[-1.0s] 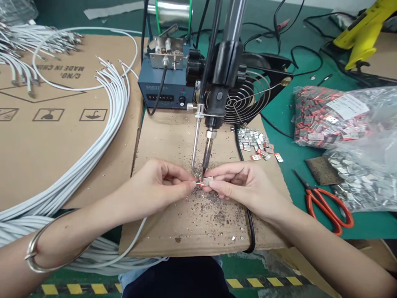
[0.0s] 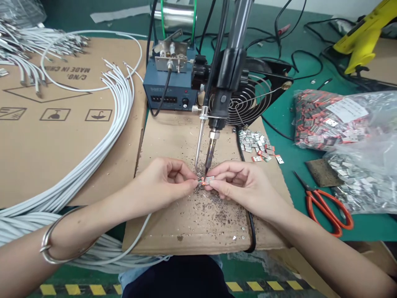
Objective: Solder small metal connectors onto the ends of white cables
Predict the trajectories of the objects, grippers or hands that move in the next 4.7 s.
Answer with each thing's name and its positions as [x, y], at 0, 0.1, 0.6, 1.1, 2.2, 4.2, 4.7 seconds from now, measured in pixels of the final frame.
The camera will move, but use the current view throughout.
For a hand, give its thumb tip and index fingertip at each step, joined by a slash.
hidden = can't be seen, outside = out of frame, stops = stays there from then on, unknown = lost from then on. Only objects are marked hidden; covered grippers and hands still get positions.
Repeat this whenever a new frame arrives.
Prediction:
white cable: [141, 231] [142, 231] [142, 231] [141, 233] [142, 232] [193, 288] [193, 288]
metal and orange USB connector: [208, 180] [209, 180] [207, 180] [209, 183] [208, 183] [214, 276] [214, 276]
left hand: [197, 185]/[195, 189] [198, 186]/[195, 190] [197, 187]/[195, 189] [200, 187]/[198, 191] [199, 189]/[196, 192] [86, 181]/[87, 173] [18, 154]/[55, 165]

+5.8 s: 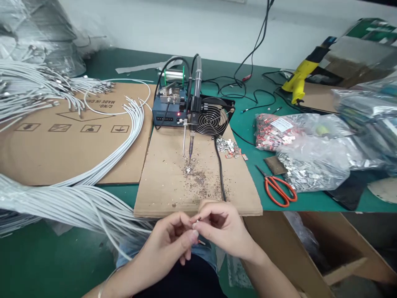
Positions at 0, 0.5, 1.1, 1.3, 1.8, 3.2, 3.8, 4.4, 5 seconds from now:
white cable: [190, 228] [185, 225] [181, 220] [181, 217] [179, 214] [182, 224] [182, 222] [182, 213] [164, 235]
left hand: [201, 233]/[194, 241] [189, 227]/[183, 238] [179, 225]/[183, 229] [177, 221]/[182, 220] [181, 218]/[181, 223] [185, 223]/[182, 243] [186, 230]/[183, 227] [184, 218]/[184, 218] [186, 208]/[180, 214]
right hand: [192, 227]/[193, 230] [189, 220]/[191, 218] [185, 221]/[182, 222] [186, 218]/[182, 219] [181, 213]/[184, 219] [182, 226]/[186, 229] [184, 220]/[191, 223] [182, 213]/[185, 215] [207, 192]/[210, 202]

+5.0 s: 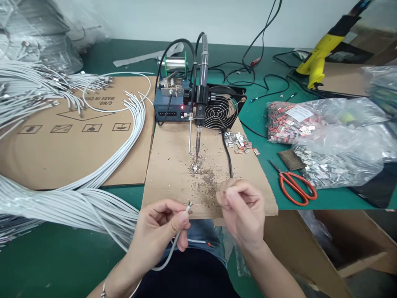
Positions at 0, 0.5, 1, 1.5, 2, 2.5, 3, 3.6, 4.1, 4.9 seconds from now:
white cable: [174, 245] [165, 254] [175, 246] [171, 256] [167, 257] [178, 250] [146, 216] [155, 196] [156, 193] [158, 191]
metal and orange USB connector: hidden hidden hidden hidden hidden hidden [246, 144] [236, 148] [200, 162] [200, 159]
left hand: [197, 215]/[190, 220] [196, 219]/[193, 225] [200, 214]/[193, 221] [200, 219]/[194, 226] [194, 218]/[188, 227] [203, 215]/[193, 225] [176, 191]/[174, 192] [192, 163]/[193, 170] stops
right hand: [219, 195]/[223, 206] [194, 215]/[196, 217] [213, 198]/[219, 205] [194, 216]/[203, 223] [198, 210]/[203, 207] [194, 211]/[202, 218] [251, 146]/[245, 148] [232, 148]/[235, 150] [198, 165]/[200, 161] [198, 164]/[199, 161]

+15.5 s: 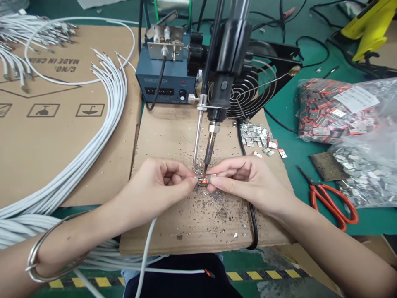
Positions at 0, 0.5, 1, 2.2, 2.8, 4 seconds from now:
right hand: [208, 185]/[205, 180] [205, 186]/[206, 182] [200, 186]/[203, 183] [207, 185]/[206, 182] [207, 185]/[205, 182] [204, 190]/[204, 186]

